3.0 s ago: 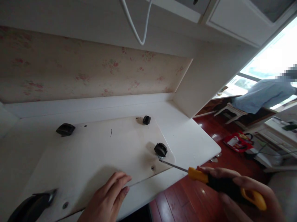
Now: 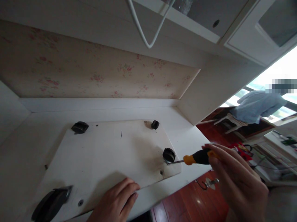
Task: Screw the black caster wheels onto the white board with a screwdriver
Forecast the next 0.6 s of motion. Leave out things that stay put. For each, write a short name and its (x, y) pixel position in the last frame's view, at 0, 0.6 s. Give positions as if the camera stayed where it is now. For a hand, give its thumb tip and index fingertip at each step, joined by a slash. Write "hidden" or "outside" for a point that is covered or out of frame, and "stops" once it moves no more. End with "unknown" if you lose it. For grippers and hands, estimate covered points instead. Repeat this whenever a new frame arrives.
right hand: (209, 161)/(208, 147) (215, 160)/(212, 141)

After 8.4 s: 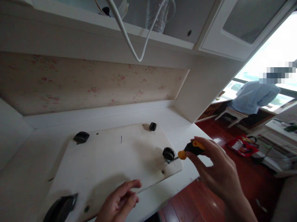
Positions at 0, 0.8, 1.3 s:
right hand: (190, 151)/(193, 137) (185, 149)/(186, 139) (183, 151)/(183, 137)

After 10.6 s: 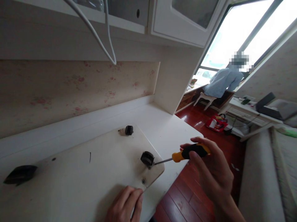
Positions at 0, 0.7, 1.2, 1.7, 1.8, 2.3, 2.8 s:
yellow and black screwdriver: (187, 154) (166, 139) (161, 141) (154, 139) (155, 139) (157, 138) (159, 141)
right hand: (191, 154)/(195, 140) (164, 135)/(163, 125) (157, 135)/(156, 125) (154, 133)/(145, 122) (151, 134)/(147, 124) (154, 130)/(151, 121) (155, 133)/(152, 125)

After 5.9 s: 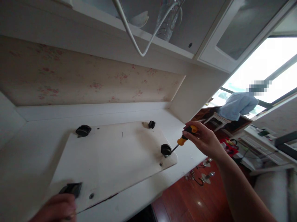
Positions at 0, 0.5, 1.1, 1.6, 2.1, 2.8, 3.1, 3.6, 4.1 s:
yellow and black screwdriver: (184, 137) (184, 135) (184, 136) (187, 136) (185, 137) (185, 137) (185, 137) (186, 136) (202, 134)
small dark screw: hidden (129, 178) (141, 171) (145, 166) (147, 163) (145, 163) (145, 164) stops
right hand: (183, 132)/(183, 125) (184, 134)/(184, 123) (184, 134)/(184, 126) (182, 135)/(188, 126) (184, 137)/(185, 124) (183, 136)/(185, 126) (181, 137)/(187, 126) (185, 136)/(186, 125) (204, 130)/(214, 121)

